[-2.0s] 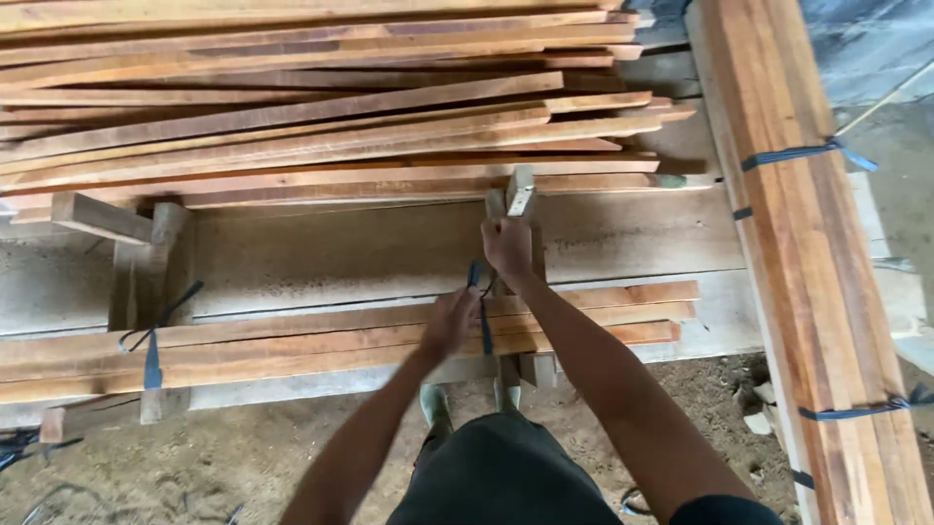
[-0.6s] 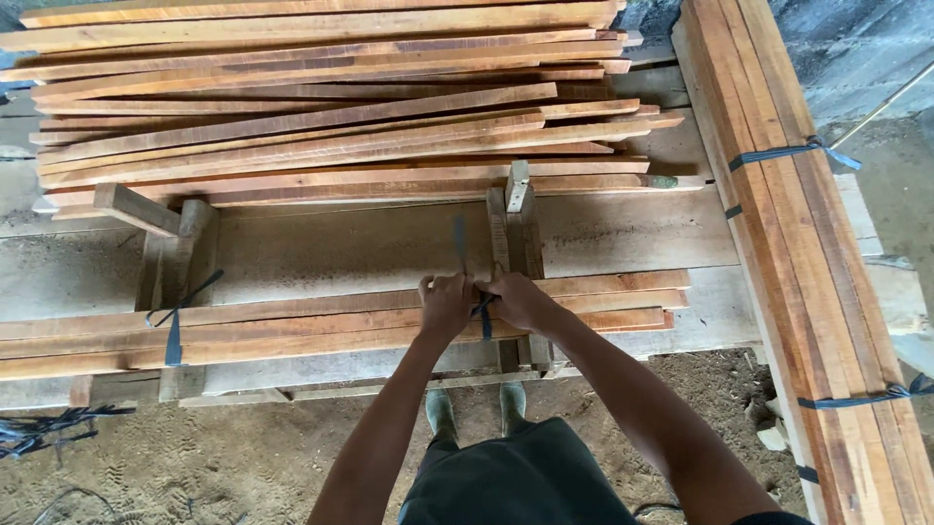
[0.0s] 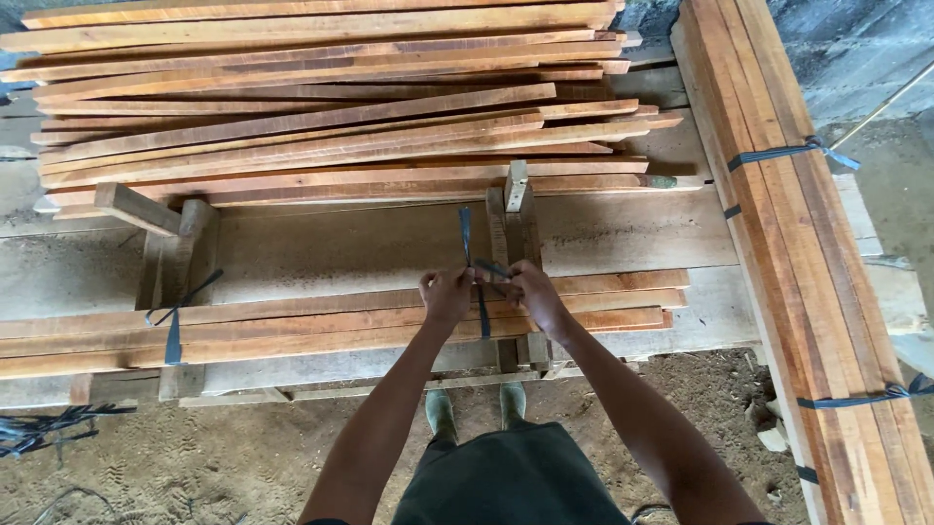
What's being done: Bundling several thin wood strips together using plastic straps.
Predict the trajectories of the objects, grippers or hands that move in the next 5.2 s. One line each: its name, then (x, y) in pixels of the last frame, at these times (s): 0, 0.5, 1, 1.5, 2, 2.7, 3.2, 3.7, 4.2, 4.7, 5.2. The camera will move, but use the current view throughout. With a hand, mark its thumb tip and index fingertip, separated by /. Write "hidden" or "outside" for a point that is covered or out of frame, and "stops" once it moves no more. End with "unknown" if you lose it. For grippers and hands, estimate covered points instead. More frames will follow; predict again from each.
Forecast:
left hand: (472, 266)/(469, 288) (481, 275)/(477, 273) (481, 279)/(474, 278) (481, 275)/(468, 286) (473, 288)/(453, 280) (464, 280)/(442, 278) (467, 285)/(469, 281) (480, 287)/(471, 283) (470, 297)/(465, 297) (473, 286)/(471, 287) (468, 299)/(464, 305)
right hand: (515, 280)/(504, 276) (490, 250)/(482, 247) (455, 233)/(451, 234) (482, 280)/(469, 267) (480, 289)/(475, 278) (474, 287)/(471, 281) (475, 281)/(476, 282) (473, 280)/(475, 285) (484, 275)/(486, 272) (485, 265)/(484, 265) (452, 244)/(479, 257)

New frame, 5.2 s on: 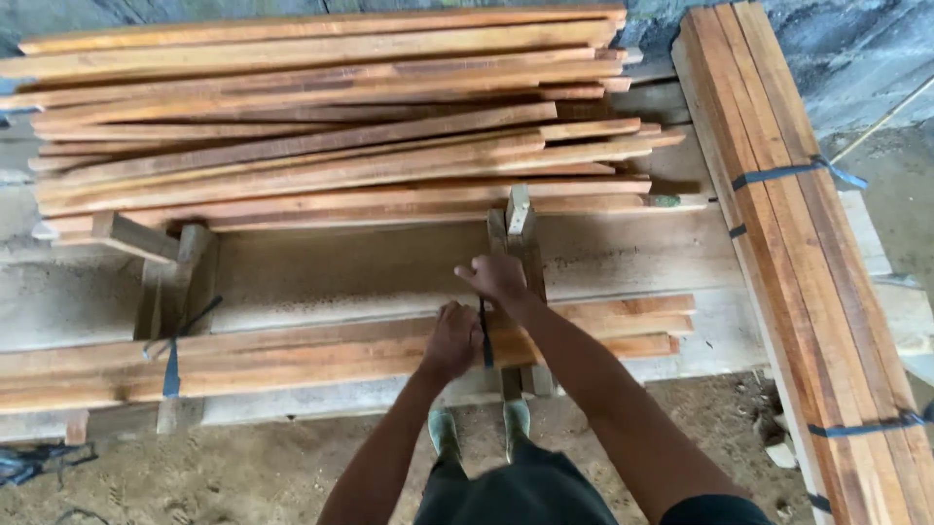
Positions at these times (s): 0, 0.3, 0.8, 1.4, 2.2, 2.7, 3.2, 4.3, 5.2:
bundle of thin wood strips: (330, 356) (330, 356) (330, 356) (331, 354) (349, 360) (328, 356) (313, 355) (316, 321) (321, 308)
dark plastic strap: (485, 330) (479, 330) (481, 341) (481, 341) (481, 341) (481, 341) (481, 341) hidden (482, 302)
left hand: (478, 324)/(474, 331) (478, 325)/(473, 331) (454, 309)/(453, 315) (417, 304)/(405, 326) (419, 367)/(406, 329) (344, 379)/(365, 347) (222, 365)/(230, 335) (232, 337)/(231, 288) (312, 329)/(289, 287)
right hand: (460, 266)/(488, 278) (457, 277)/(476, 280) (465, 266)/(483, 271) (460, 277)/(477, 303) (449, 358)/(466, 310) (459, 373)/(460, 313) (456, 367)/(437, 312) (452, 340)/(449, 271) (390, 327)/(397, 285)

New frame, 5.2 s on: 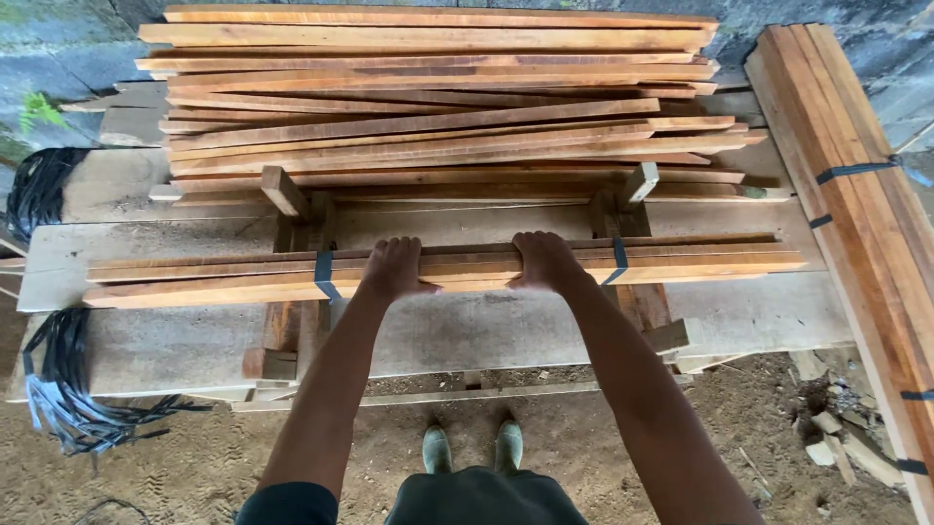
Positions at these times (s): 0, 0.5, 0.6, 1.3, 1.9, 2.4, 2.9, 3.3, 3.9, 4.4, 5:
dark plastic strap: (619, 258) (616, 251) (616, 251) (613, 251) (609, 248) (614, 252) (626, 259) (631, 258) (639, 257) (638, 252) (632, 256)
left hand: (432, 293)/(412, 252) (433, 294)/(411, 258) (432, 293)/(412, 256) (379, 290)/(350, 258) (378, 290)/(350, 256) (379, 293)/(355, 253) (510, 293)/(499, 251) (522, 291)/(509, 247) (519, 287)/(512, 248) (545, 285)/(530, 246) (599, 280)/(578, 243)
right hand: (513, 289)/(518, 250) (515, 287)/(517, 252) (515, 287)/(518, 252) (538, 287)/(559, 250) (538, 284)/(556, 248) (536, 287)/(556, 248) (537, 292)/(558, 252) (589, 285)/(583, 240) (671, 271)/(679, 241) (668, 271)/(681, 240) (701, 274)/(684, 231)

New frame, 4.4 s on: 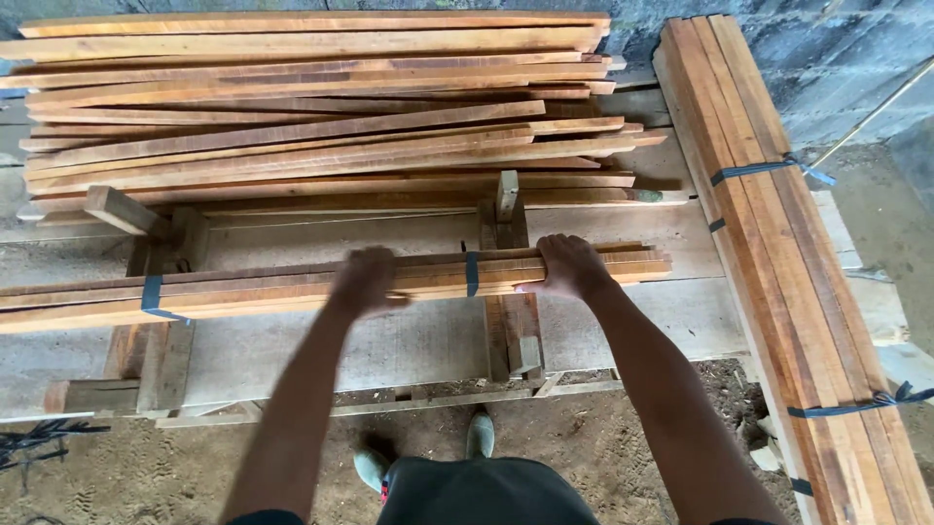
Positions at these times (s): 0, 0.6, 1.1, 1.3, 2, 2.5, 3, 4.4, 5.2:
bundle of thin wood strips: (295, 287) (300, 292) (296, 293) (298, 293) (294, 291) (298, 292) (322, 290) (309, 286) (291, 297)
dark plastic strap: (471, 273) (474, 275) (471, 274) (471, 274) (471, 273) (474, 275) (484, 276) (456, 276) (429, 290)
left hand: (408, 303)/(392, 263) (461, 299)/(440, 259) (461, 300)/(439, 260) (462, 302)/(439, 261) (459, 302)/(439, 261) (418, 304)/(408, 259) (281, 317)/(260, 272) (271, 311)/(243, 274) (222, 319)/(211, 278)
right hand: (530, 288)/(544, 255) (572, 290)/(554, 245) (578, 289)/(564, 246) (565, 292)/(563, 247) (507, 296)/(515, 253) (507, 302)/(517, 253) (475, 309)/(494, 249) (335, 312)/(354, 270) (259, 322)/(277, 277)

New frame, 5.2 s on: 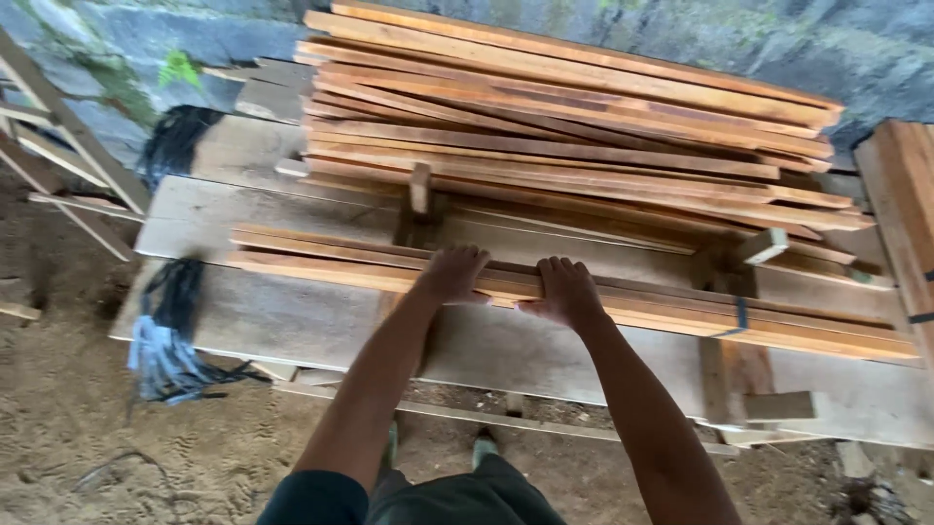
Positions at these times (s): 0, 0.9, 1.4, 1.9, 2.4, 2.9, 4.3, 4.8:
bundle of thin wood strips: (558, 292) (530, 283) (532, 284) (538, 287) (538, 282) (532, 281) (573, 293) (577, 288)
dark plastic strap: (740, 314) (691, 297) (681, 296) (673, 302) (664, 289) (657, 290) (735, 315) (746, 309)
left hand: (485, 299)/(480, 259) (344, 274)/(320, 234) (321, 270)/(318, 234) (219, 220)/(250, 214) (217, 221)/(235, 228) (221, 223)/(241, 225) (467, 267)/(447, 254) (523, 303)/(513, 260)
right hand: (521, 309)/(542, 271) (406, 285)/(436, 254) (402, 285)/(428, 253) (367, 285)/(402, 245) (331, 273)/(376, 241) (338, 277)/(375, 241) (486, 303)/(506, 265) (620, 320)/(636, 282)

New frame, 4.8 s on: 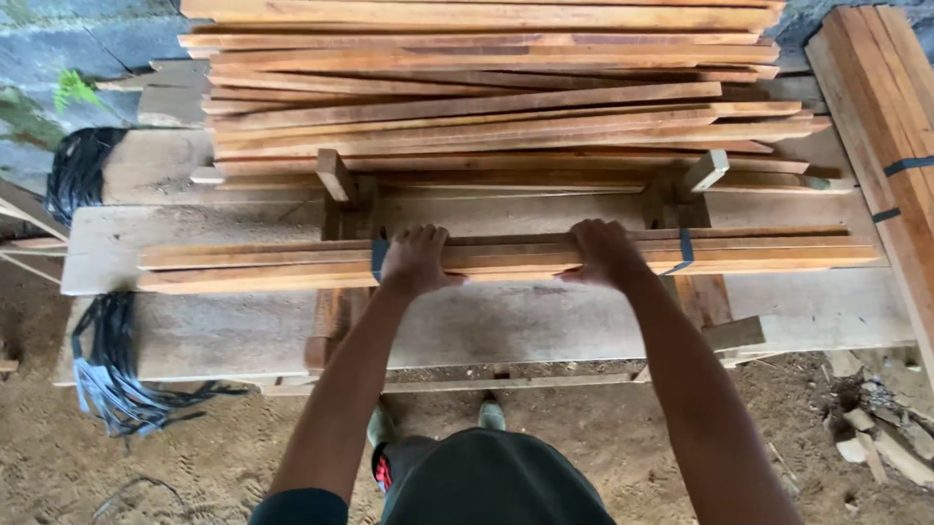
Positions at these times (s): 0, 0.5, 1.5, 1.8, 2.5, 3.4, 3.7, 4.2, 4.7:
bundle of thin wood strips: (514, 257) (511, 256) (514, 254) (513, 274) (517, 256) (506, 241) stops
dark plastic strap: (686, 249) (685, 246) (690, 246) (693, 261) (687, 249) (670, 231) (670, 230) (670, 230) (668, 220)
left hand: (459, 282)/(440, 240) (463, 280)/(443, 239) (465, 278)/(440, 239) (466, 299)/(437, 259) (463, 267)/(445, 225) (448, 242)/(434, 210) (471, 240)/(467, 211) (508, 265)/(515, 219) (430, 277)/(446, 223)
right hand: (562, 282)/(573, 240) (575, 277)/(590, 236) (579, 278)/(596, 236) (579, 295)/(595, 254) (577, 265)/(598, 223) (575, 243)/(596, 208) (557, 238)/(574, 207) (579, 269)/(577, 208) (620, 268)/(618, 209)

